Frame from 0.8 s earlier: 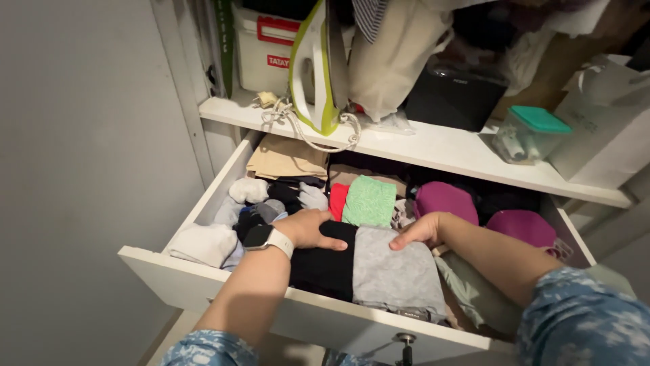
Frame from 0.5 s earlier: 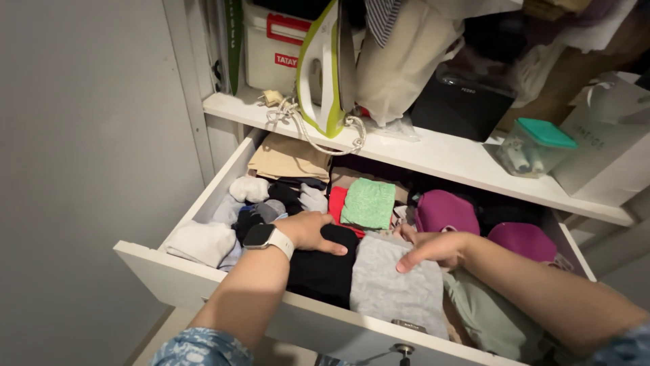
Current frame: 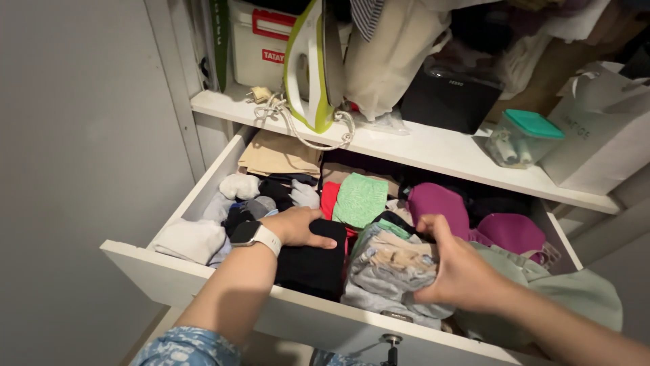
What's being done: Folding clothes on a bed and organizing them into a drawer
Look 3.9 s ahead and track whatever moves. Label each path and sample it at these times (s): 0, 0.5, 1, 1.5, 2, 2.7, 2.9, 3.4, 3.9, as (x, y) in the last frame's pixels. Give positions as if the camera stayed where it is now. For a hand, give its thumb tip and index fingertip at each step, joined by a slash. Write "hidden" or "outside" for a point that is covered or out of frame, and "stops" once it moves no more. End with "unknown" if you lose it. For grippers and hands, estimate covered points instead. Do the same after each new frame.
stack of folded underwear: (393, 270) (400, 228) (400, 202) (402, 207) (387, 170) (368, 157) (367, 158) (365, 157) (361, 160)
left hand: (331, 248)/(320, 218) (339, 209)/(339, 148) (336, 197)/(347, 186) (344, 207)/(373, 200) (348, 180)/(347, 152) (332, 174)/(338, 158) (334, 176)/(340, 159) (333, 170)/(342, 155) (327, 173)/(340, 157)
right hand: (411, 296)/(415, 227) (427, 269)/(476, 209) (439, 269)/(454, 277) (453, 261)/(465, 268) (425, 222)/(423, 218) (415, 215)/(422, 171) (418, 183)/(415, 164) (424, 186)/(424, 160) (439, 172)/(440, 166)

